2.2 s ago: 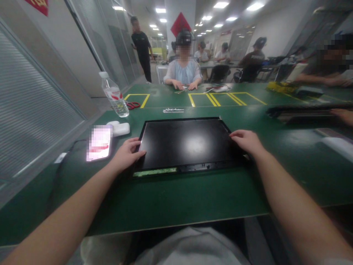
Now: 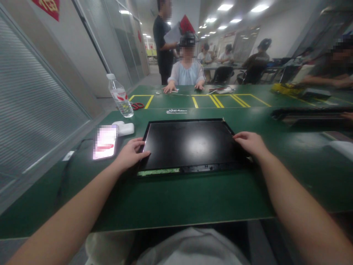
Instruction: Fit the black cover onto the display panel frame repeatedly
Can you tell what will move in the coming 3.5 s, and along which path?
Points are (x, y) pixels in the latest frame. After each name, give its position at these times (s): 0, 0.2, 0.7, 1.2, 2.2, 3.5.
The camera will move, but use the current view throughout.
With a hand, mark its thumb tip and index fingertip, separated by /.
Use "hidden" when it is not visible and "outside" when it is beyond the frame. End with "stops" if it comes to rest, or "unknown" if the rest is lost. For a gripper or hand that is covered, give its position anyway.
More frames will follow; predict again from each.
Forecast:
left hand: (152, 152)/(148, 147) (151, 152)/(149, 145) (146, 147)/(145, 145) (145, 147)/(148, 144) (144, 145)/(142, 135) (152, 147)/(149, 140)

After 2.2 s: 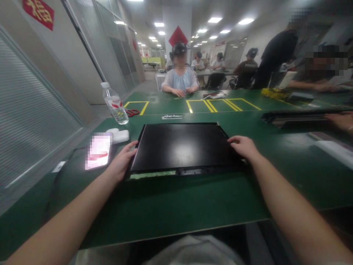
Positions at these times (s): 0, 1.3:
left hand: (140, 151)/(138, 142) (148, 153)/(145, 146)

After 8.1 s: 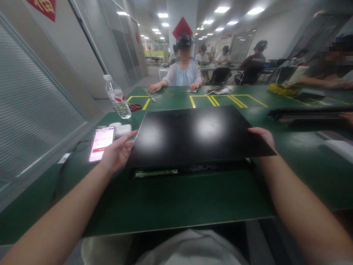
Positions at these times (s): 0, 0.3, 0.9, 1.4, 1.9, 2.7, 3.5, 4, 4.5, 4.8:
black flat cover panel: (197, 134) (191, 136) (180, 140) (177, 140) (183, 141) (185, 143) (185, 143) (186, 143) stops
left hand: (129, 137)/(136, 132) (133, 139)/(134, 131) (131, 138)/(131, 133) (131, 138)/(128, 132) (141, 144)/(139, 136) (144, 147)/(143, 140) (146, 150)/(145, 138) (146, 149)/(146, 137) (145, 148)/(143, 134) (145, 148)/(142, 133)
right hand: (246, 131)/(242, 128) (237, 133)/(231, 131) (231, 140)/(223, 135) (233, 136)/(232, 131) (237, 134)/(237, 132) (234, 135)/(235, 135) (234, 136)/(234, 135) (235, 137)/(233, 137) (232, 140)/(229, 139) (232, 141)/(229, 139)

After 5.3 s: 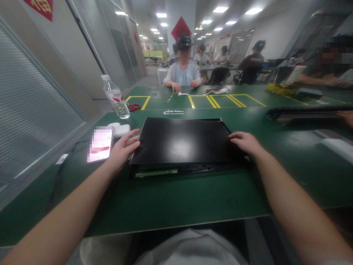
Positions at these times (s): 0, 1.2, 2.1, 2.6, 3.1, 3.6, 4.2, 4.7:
left hand: (142, 143)/(140, 130) (149, 149)/(145, 136) stops
right hand: (231, 141)/(228, 139) (232, 140)/(228, 139) (237, 145)/(228, 139) (239, 146)/(229, 139) (239, 146)/(229, 139) (236, 145)/(229, 139) stops

